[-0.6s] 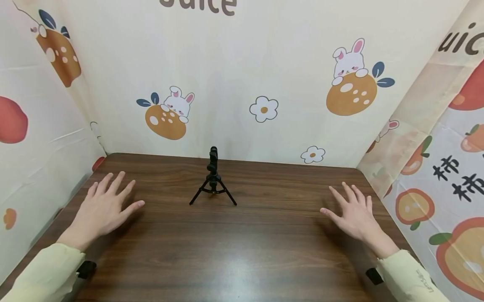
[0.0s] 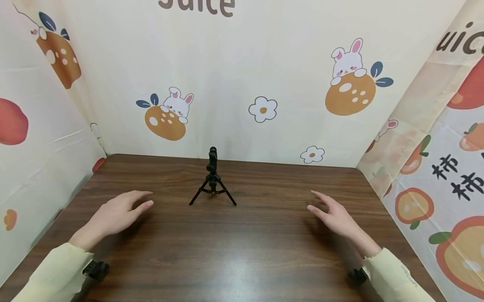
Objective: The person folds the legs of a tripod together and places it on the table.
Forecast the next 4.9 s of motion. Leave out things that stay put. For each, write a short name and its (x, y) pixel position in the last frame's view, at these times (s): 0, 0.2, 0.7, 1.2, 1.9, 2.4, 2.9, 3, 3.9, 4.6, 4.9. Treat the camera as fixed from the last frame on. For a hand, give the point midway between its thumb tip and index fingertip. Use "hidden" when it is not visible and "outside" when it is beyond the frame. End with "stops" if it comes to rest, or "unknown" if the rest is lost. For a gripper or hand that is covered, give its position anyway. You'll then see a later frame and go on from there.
left hand: (150, 199) (157, 200) (174, 196) (188, 191) (201, 190) (204, 190) stops
right hand: (312, 199) (303, 199) (279, 194) (264, 183) (239, 170) (226, 162) (213, 156) (212, 156) (207, 154) stops

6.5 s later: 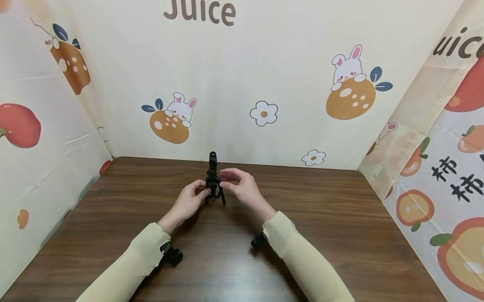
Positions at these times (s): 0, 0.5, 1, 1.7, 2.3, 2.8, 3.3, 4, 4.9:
left hand: (209, 190) (209, 189) (209, 187) (209, 189) (210, 190) (210, 191) (209, 198) (216, 198) (218, 200)
right hand: (219, 178) (217, 193) (216, 199) (215, 196) (214, 196) (218, 197) (222, 202) (219, 206) (219, 206)

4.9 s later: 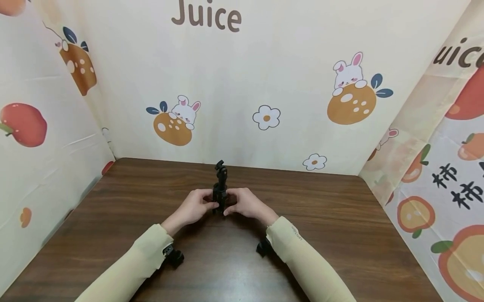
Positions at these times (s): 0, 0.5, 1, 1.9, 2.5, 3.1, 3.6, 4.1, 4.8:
right hand: (221, 208) (221, 203) (223, 206) (222, 209) (224, 206) (223, 202) (223, 196) (223, 177) (227, 168)

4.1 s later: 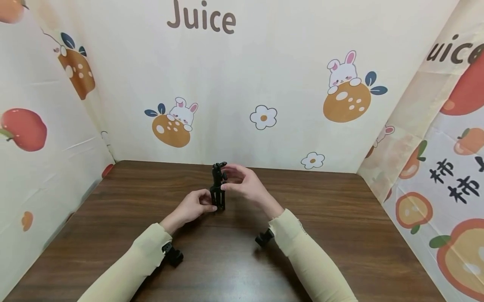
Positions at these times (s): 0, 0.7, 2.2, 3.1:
small black tripod: (218, 188) (222, 189) (241, 195) (246, 203)
left hand: (214, 206) (216, 207) (217, 198) (223, 201)
right hand: (221, 177) (225, 168) (266, 192) (270, 203)

